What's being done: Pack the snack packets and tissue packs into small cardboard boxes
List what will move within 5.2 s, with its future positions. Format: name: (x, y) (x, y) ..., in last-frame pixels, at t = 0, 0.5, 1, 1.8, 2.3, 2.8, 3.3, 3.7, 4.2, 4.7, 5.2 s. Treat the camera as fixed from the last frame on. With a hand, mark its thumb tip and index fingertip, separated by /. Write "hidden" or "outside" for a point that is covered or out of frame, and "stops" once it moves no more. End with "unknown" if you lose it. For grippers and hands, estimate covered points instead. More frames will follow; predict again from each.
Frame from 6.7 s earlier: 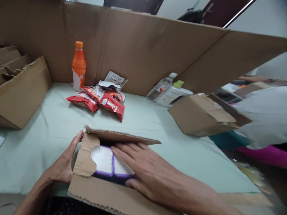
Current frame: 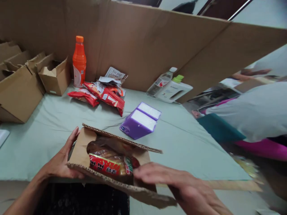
small cardboard box with tape remnants: (114, 164) (108, 154) (97, 160) (115, 152) (116, 156) (103, 131) (105, 131) (104, 129) (106, 133) (107, 134) (105, 136)
purple tissue pack: (138, 125) (138, 125) (138, 125) (138, 125) (138, 125) (138, 125) (138, 125) (138, 125) (138, 125) (140, 123) (144, 135)
red and clear rice cracker bag: (112, 161) (106, 162) (119, 135) (107, 87) stops
left hand: (80, 177)/(74, 128) (80, 180)/(80, 133) (83, 176)/(81, 132) (82, 177)/(81, 133) (83, 174)/(78, 132) (81, 147)/(79, 125) (83, 146)/(80, 124) (71, 146)/(68, 125) (77, 149)/(91, 144) (70, 148)/(85, 142) (70, 147)/(86, 141)
right hand: (176, 193)/(140, 178) (116, 158)/(116, 160) (136, 127)/(137, 138) (125, 103)/(121, 101) unknown

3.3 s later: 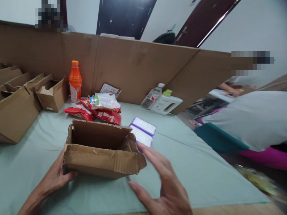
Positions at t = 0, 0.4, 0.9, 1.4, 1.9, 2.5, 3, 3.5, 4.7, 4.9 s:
small cardboard box with tape remnants: (102, 151) (100, 150) (101, 157) (103, 157) (101, 159) (101, 160) (97, 174) (95, 164) (96, 156) (97, 157)
purple tissue pack: (142, 138) (142, 138) (142, 138) (138, 140) (143, 156) (156, 164) (98, 153) (86, 151) (82, 150) (82, 150)
purple tissue pack: (143, 126) (143, 126) (143, 126) (143, 126) (143, 126) (143, 126) (143, 126) (143, 126) (151, 132) (119, 146)
left hand: (78, 170)/(76, 144) (66, 170)/(63, 145) (70, 176)/(85, 171) (63, 174)/(79, 168) (63, 173)/(80, 166) (63, 174)/(78, 168) (60, 182)/(76, 171) (63, 176)/(75, 167) (63, 170)/(76, 162) (65, 170)/(76, 162)
right hand: (132, 174)/(140, 149) (124, 169)/(115, 171) (126, 191)/(118, 187) (137, 144)/(140, 132) (144, 159)/(149, 139) (166, 167)/(166, 150) (112, 157)/(107, 134) (92, 166)/(90, 144) (154, 140)/(159, 111) (123, 153)/(120, 127)

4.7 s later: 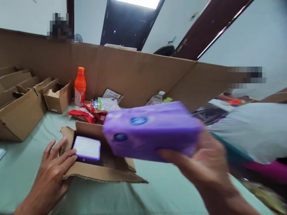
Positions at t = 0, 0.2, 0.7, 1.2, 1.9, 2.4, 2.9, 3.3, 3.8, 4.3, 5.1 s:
small cardboard box with tape remnants: (100, 155) (99, 157) (100, 155) (100, 156) (101, 150) (103, 150) (99, 151) (101, 152) (99, 154) (118, 167) (127, 169)
purple tissue pack: (152, 133) (122, 145) (111, 148) (111, 152) (111, 150) (111, 150) hidden hidden hidden hidden hidden
left hand: (68, 166)/(80, 159) (70, 166)/(80, 160) (72, 166)/(81, 160) (73, 166)/(82, 160) (65, 166)/(75, 155) (77, 160)/(76, 141) (76, 151)/(81, 138) (76, 152)/(84, 143) (74, 150)/(83, 142) (88, 157)/(97, 150) (91, 155)/(100, 147)
right hand: (155, 141)/(159, 116) (126, 153)/(123, 129) (117, 154)/(112, 144) (119, 154)/(116, 151) (140, 159)/(132, 152) (132, 132)/(129, 121) (122, 160)/(114, 146) (115, 174)/(108, 144) (115, 174)/(105, 147) (132, 197)/(120, 159) (136, 198)/(122, 159)

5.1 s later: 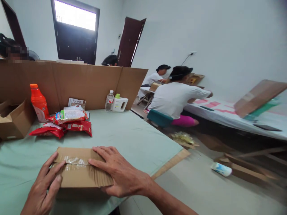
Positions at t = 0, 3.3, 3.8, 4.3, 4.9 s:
small cardboard box with notched flaps: (14, 121) (12, 127) outside (42, 173) (53, 176)
small cardboard box with tape remnants: (83, 170) (115, 121) stops
left hand: (57, 174)/(66, 161) (17, 125)/(11, 121) outside (9, 212)/(20, 209) (21, 208)/(34, 199)

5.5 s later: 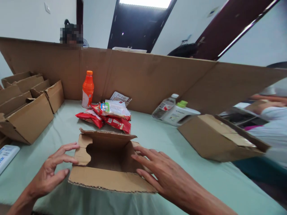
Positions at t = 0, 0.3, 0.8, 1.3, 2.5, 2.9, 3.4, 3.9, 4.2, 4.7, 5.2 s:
small cardboard box with notched flaps: (109, 162) (107, 157) (107, 155) (108, 165) (109, 162) (105, 169) (106, 168) (110, 168) (109, 162) (110, 162) (109, 165)
red and clear rice cracker bag: (114, 109) (114, 109) (114, 109) (114, 109) (161, 84) (106, 153) (101, 157) (101, 156) (99, 153) (101, 152) (103, 154)
left hand: (68, 165)/(78, 163) (90, 152)/(95, 157) (84, 151)/(81, 154) (79, 176)/(83, 149) (84, 173)/(86, 142) (84, 173)/(79, 133) (82, 167)/(76, 135) (68, 154)/(68, 142) (72, 151)/(75, 142) (82, 157)/(89, 153) (85, 158)/(91, 154)
right hand: (141, 166)/(132, 159) (134, 160)/(127, 149) (131, 163)/(128, 151) (131, 166)/(128, 150) (150, 108)/(153, 112) (118, 146)/(118, 156) (115, 159)/(107, 152) (114, 151)/(109, 153) (112, 152)/(104, 130) (115, 155)/(104, 139) (121, 150)/(108, 143)

